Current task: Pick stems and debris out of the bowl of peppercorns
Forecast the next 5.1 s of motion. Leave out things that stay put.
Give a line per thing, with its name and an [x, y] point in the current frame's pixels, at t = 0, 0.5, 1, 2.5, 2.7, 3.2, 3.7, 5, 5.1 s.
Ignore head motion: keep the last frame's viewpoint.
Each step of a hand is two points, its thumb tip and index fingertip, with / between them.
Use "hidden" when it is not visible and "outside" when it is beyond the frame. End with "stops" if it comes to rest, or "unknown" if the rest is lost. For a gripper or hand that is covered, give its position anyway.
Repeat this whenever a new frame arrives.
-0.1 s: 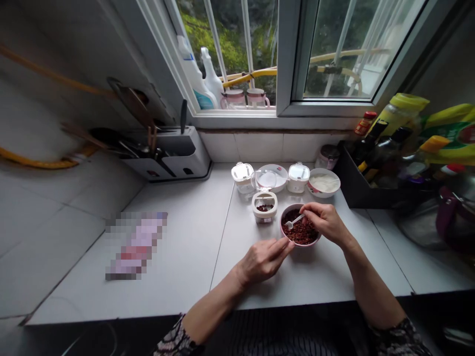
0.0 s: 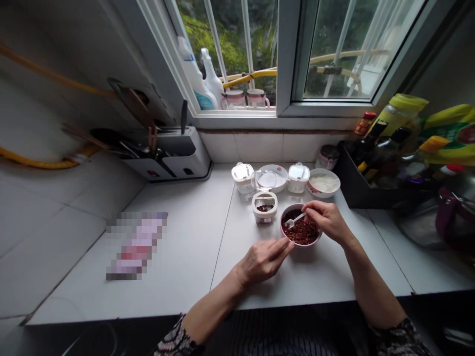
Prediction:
small white plastic spoon: [296, 220] [297, 218] [297, 215] [295, 218] [296, 217] [296, 213] [274, 203] [297, 218] [297, 217]
right hand: [306, 209]/[301, 213] [306, 207]/[302, 212] [306, 205]/[305, 208] [305, 209]/[301, 213] [307, 207]/[304, 210] [307, 203]/[306, 205] [290, 209]/[280, 206] [307, 207]/[303, 211] [307, 206]/[303, 210]

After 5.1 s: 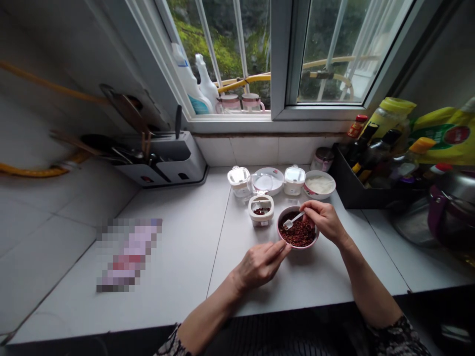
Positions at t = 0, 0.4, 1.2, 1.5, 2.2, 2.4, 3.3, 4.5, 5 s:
small white plastic spoon: [294, 220] [294, 219] [291, 209] [271, 206] [292, 223] [292, 224] [295, 218] [296, 206] [292, 221]
right hand: [303, 208]/[300, 212] [303, 208]/[300, 211] [303, 201]/[302, 202] [289, 208]/[280, 206] [302, 211]/[295, 216] [301, 215]/[295, 220] [306, 205]/[302, 207] [307, 201]/[300, 201] [300, 210]/[294, 214]

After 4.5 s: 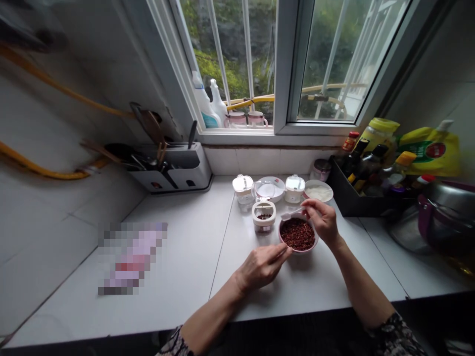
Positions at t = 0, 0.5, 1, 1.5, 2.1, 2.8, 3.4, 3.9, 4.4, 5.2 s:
small white plastic spoon: [297, 211] [292, 226] [292, 229] [295, 230] [296, 220] [273, 214] [294, 226] [296, 224] [286, 209] [295, 225]
right hand: [307, 206]/[300, 206] [300, 215]/[294, 219] [300, 217]/[294, 221] [302, 218]/[298, 223] [306, 209]/[302, 211] [291, 221]/[278, 219] [302, 216]/[296, 221] [305, 214]/[300, 217] [299, 206]/[295, 206] [304, 215]/[298, 220]

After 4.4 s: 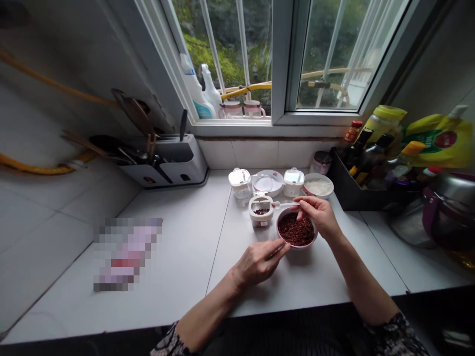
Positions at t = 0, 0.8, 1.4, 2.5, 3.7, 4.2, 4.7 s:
small white plastic spoon: [284, 204] [293, 221] [292, 218] [271, 209] [293, 220] stops
right hand: [297, 201]/[294, 201] [302, 209]/[297, 215] [303, 206]/[297, 211] [287, 216]/[275, 214] [303, 209]/[299, 212] stops

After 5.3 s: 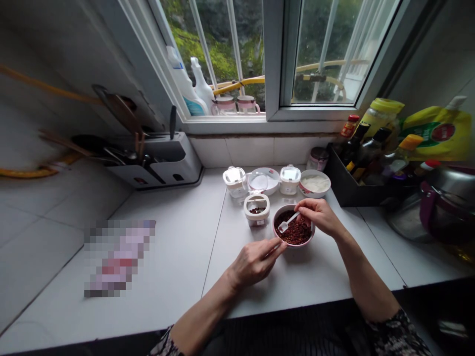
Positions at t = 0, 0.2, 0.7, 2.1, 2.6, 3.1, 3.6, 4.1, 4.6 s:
small white plastic spoon: [289, 222] [290, 217] [272, 201] [288, 217] [288, 207] [268, 206] [289, 224] [287, 219] [289, 217]
right hand: [297, 209]/[295, 212] [298, 206]/[296, 207] [285, 203]/[280, 200] [300, 206]/[295, 207] [299, 199]/[296, 199] [287, 212]/[275, 210] [298, 210]/[292, 216] [297, 209]/[290, 213] [299, 206]/[294, 210]

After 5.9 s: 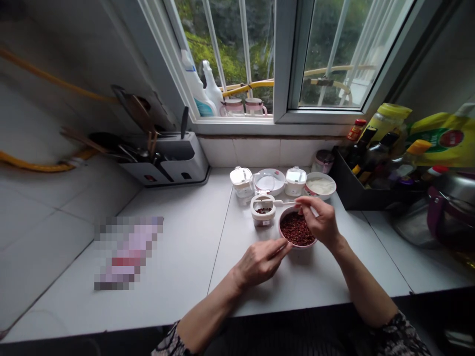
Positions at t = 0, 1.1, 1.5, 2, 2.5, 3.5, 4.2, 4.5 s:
small white plastic spoon: [284, 203] [294, 217] [295, 217] [297, 212] [276, 205] [295, 219] [294, 210] [280, 201]
right hand: [304, 204]/[295, 203] [307, 207]/[302, 208] [308, 207]/[303, 208] [310, 203]/[306, 205] [291, 208]/[282, 206] [306, 208]/[301, 212] [306, 202]/[303, 202] [295, 202]/[289, 200]

